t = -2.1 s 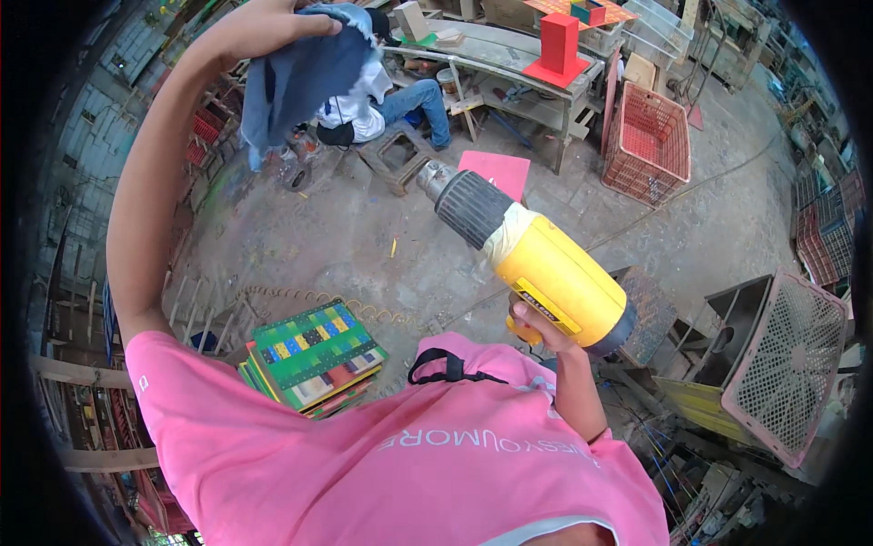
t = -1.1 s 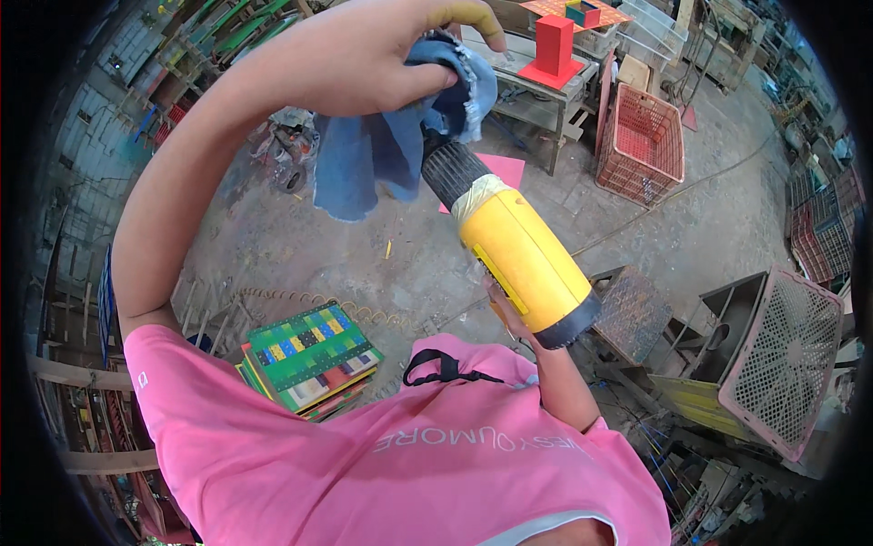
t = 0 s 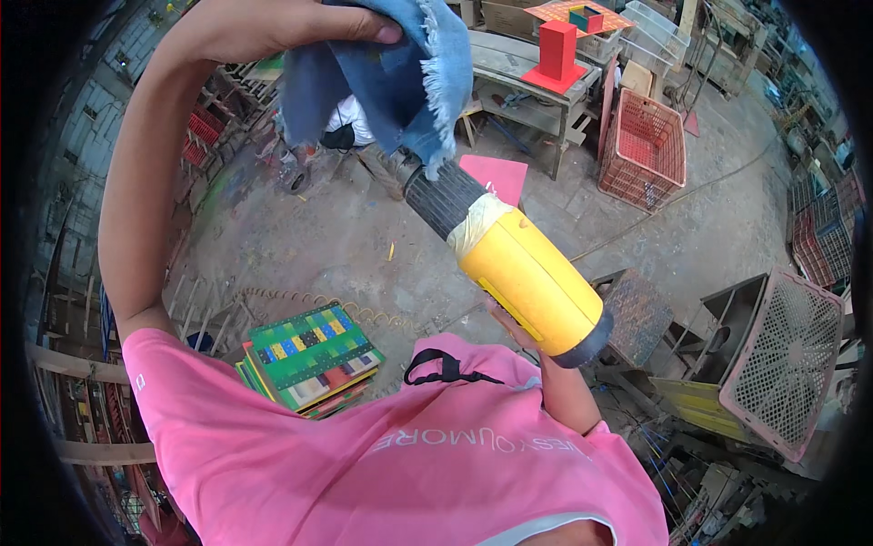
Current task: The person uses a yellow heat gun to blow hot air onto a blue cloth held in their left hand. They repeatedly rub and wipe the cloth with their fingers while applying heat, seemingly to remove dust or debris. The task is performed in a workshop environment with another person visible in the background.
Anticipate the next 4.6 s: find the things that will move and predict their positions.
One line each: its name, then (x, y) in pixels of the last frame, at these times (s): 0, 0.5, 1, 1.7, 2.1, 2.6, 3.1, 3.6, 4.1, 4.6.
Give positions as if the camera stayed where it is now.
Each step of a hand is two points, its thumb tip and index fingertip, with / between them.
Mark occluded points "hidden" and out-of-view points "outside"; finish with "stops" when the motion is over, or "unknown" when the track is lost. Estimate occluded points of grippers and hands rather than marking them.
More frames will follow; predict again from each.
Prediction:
blue denim cloth: (382, 82) (341, 73) (283, 141) (449, 216) (427, 111) (375, 86) (405, 99) (452, 105) (457, 93) (462, 93)
yellow heat gun: (507, 259) (513, 266) (560, 263) (573, 301) (600, 270) (569, 256) (519, 232) (540, 215) (546, 225) (554, 236)
left hand: (374, 34)/outside outside (238, 103)/(354, 24) (406, 40)/outside (401, 18)/outside (414, 27)/outside (441, 41)/(460, 4) (491, 51)/(501, 23) (481, 44)/(495, 14) (481, 42)/(495, 12)
right hand: (494, 305)/(500, 277) (504, 302)/(509, 280) (537, 313)/(534, 278) (565, 330)/(545, 300) (579, 308)/(562, 291) (543, 300)/(536, 283) (496, 276)/(500, 275) (514, 255)/(517, 249) (515, 269)/(520, 255) (522, 278)/(529, 258)

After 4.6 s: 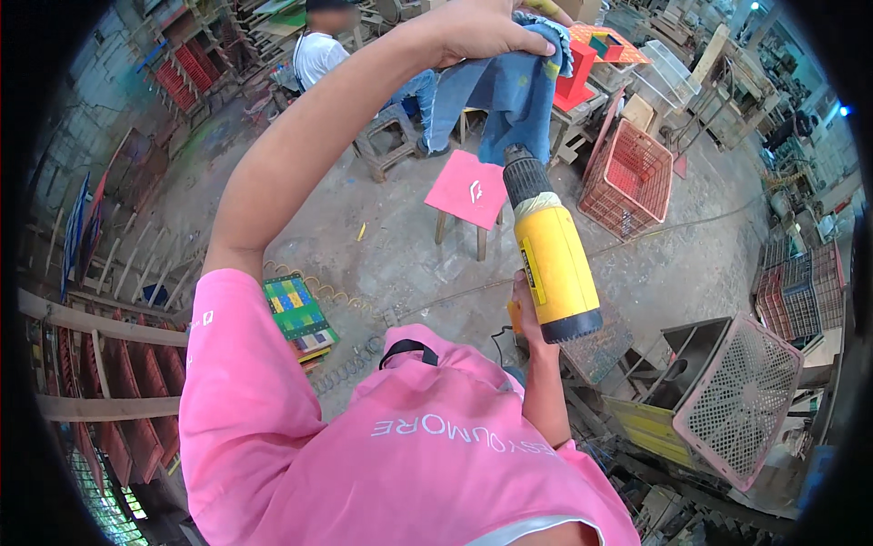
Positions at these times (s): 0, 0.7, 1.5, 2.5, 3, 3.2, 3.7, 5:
blue denim cloth: (511, 90) (510, 84) (490, 157) (436, 157) (466, 138) (469, 124) (533, 107) (498, 92)
yellow heat gun: (548, 246) (554, 258) (561, 293) (582, 297) (573, 303) (566, 308) (585, 296) (560, 277)
left hand: (547, 49)/(564, 26) (556, 45)/(570, 27) (544, 128)/(578, 94) (459, 124)/(499, 155) (493, 45)/(596, 59) (483, 25)/(578, 24) (533, 14)/outside (517, 47)/(502, 41)
right hand: (511, 280)/(520, 262) (522, 285)/(525, 293) (530, 324)/(535, 320) (562, 345)/(564, 299) (553, 348)/(565, 298) (557, 353)/(563, 299) (566, 339)/(558, 310) (529, 308)/(537, 292)

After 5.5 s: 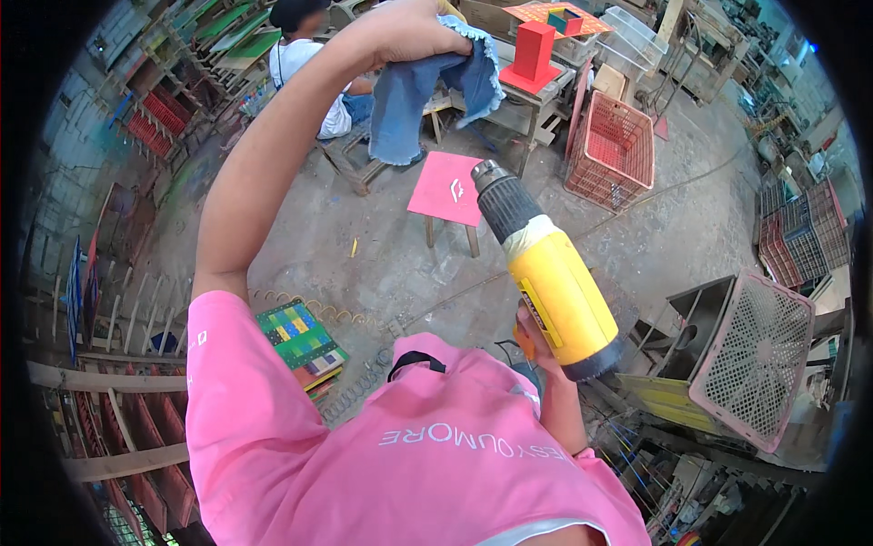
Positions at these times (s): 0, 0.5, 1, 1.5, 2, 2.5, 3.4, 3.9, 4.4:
blue denim cloth: (430, 79) (426, 86) (431, 73) (450, 80) (460, 75) (449, 73) (389, 96) (445, 99) (598, 240)
yellow heat gun: (548, 273) (541, 272) (545, 277) (549, 270) (549, 272) (561, 268) (570, 281) (582, 305) (632, 426)
left hand: (460, 49)/(465, 39) (456, 46)/(450, 36) (462, 41)/(460, 30) (480, 42)/(477, 33) (489, 39)/(487, 34) (482, 40)/(486, 32) (417, 73)/(442, 65) (492, 62)/(501, 51) (644, 217)/(637, 217)
right hand: (519, 311)/(525, 300) (510, 310)/(518, 298) (515, 316)/(523, 293) (512, 315)/(522, 288) (512, 312)/(524, 288) (523, 304)/(532, 289) (555, 329)/(548, 289) (571, 351)/(561, 316) (599, 448)/(599, 430)

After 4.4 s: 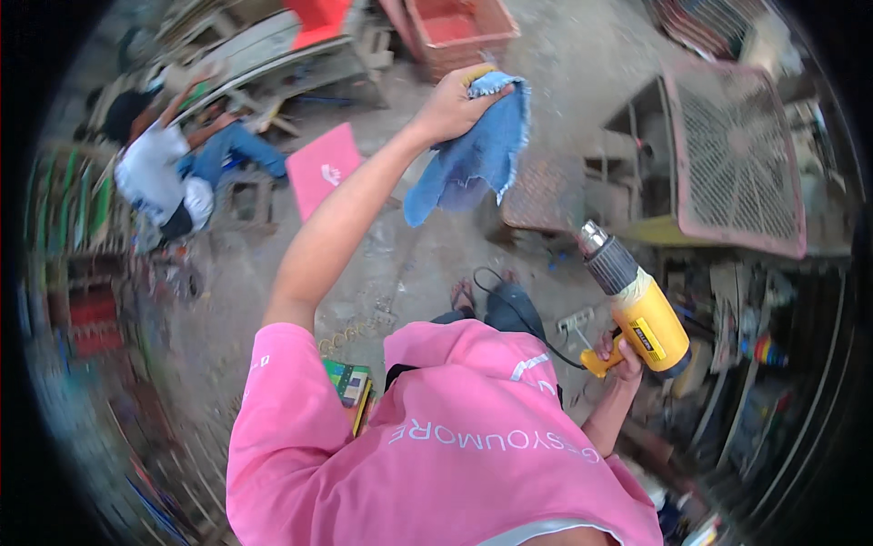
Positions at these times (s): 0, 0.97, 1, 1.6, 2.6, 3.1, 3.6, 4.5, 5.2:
blue denim cloth: (477, 150) (515, 158) (514, 160) (502, 156) (365, 166) (302, 243) (269, 180) (337, 187) (315, 128)
yellow heat gun: (638, 307) (616, 311) (616, 309) (620, 303) (559, 247) (548, 250) (546, 231) (535, 245) (527, 254)
left hand: (514, 91)/(507, 94) (533, 169)/(528, 153) (531, 169)/(524, 153) (506, 180)/(488, 171) (332, 166)/(335, 132) (273, 192)/(251, 147) (246, 155)/(265, 44) (304, 62)/(328, 31) (317, 40)/outside
right hand: (616, 347)/(607, 326) (598, 328)/(597, 330) (598, 326)/(597, 329) (599, 323)/(599, 321) (552, 297)/(553, 273) (546, 298)/(540, 272) (547, 280)/(542, 264) (538, 298)/(534, 277) (523, 302)/(520, 279)

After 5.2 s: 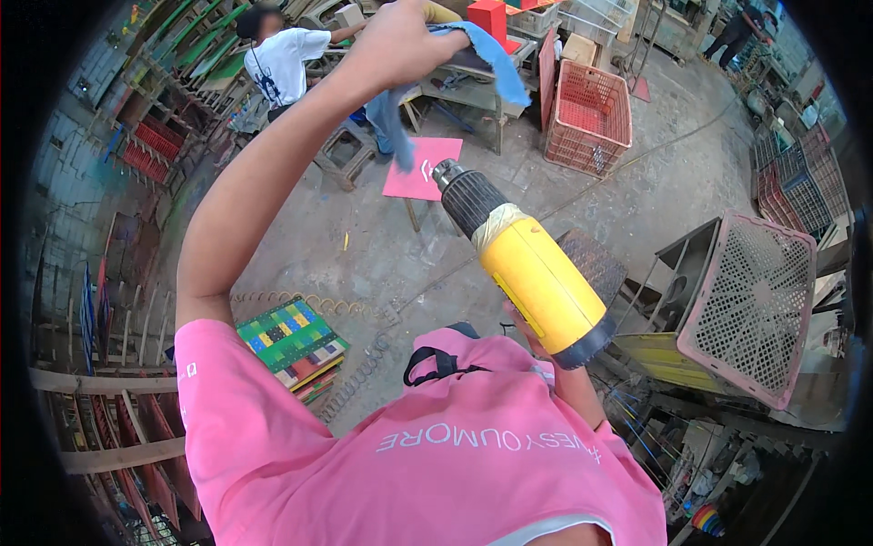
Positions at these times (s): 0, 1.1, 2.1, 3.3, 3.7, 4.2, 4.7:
blue denim cloth: (436, 75) (486, 95) (465, 81) (475, 98) (462, 99) (421, 89) (440, 84)
yellow heat gun: (527, 266) (557, 257) (555, 254) (559, 266) (555, 269) (563, 264) (560, 264)
left hand: (458, 36)/(485, 19) (502, 43)/(507, 50) (487, 37)/(498, 43) (495, 33)/(486, 48) (475, 34)/(476, 43) (456, 27)/(466, 35) (470, 33)/(481, 45)
right hand: (505, 304)/(511, 281) (529, 293)/(534, 286) (526, 295)/(533, 283) (530, 300)/(537, 283) (527, 312)/(535, 286) (533, 309)/(538, 287) (535, 306)/(540, 283)

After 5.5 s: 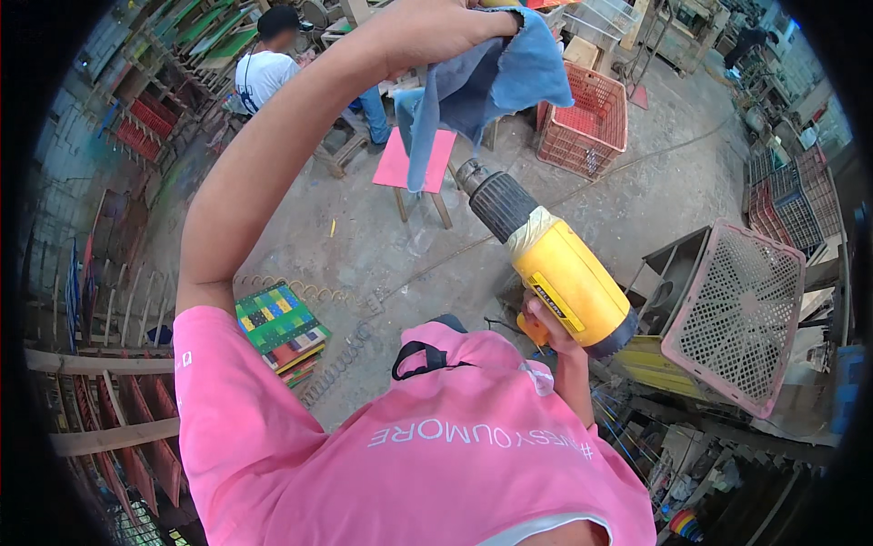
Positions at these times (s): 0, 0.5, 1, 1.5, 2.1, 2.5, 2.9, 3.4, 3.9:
blue denim cloth: (480, 85) (476, 91) (468, 93) (469, 91) (479, 95) (485, 94) (481, 102) (489, 97) (494, 99)
yellow heat gun: (554, 259) (562, 261) (562, 263) (564, 265) (567, 268) (567, 269) (572, 273) (578, 273) (581, 275)
left hand: (516, 24)/(523, 39) (521, 30)/(520, 45) (525, 30)/(515, 46) (521, 35)/(507, 49) (524, 40)/(510, 57) (521, 39)/(499, 59) (519, 41)/(503, 58) (525, 40)/(514, 55) (528, 41)/(517, 61)
right hand: (525, 304)/(531, 283) (531, 303)/(538, 281) (533, 306)/(539, 281) (531, 308)/(537, 287) (536, 312)/(538, 285) (535, 312)/(540, 301) (537, 314)/(544, 293) (542, 316)/(548, 300) (544, 318)/(551, 300)

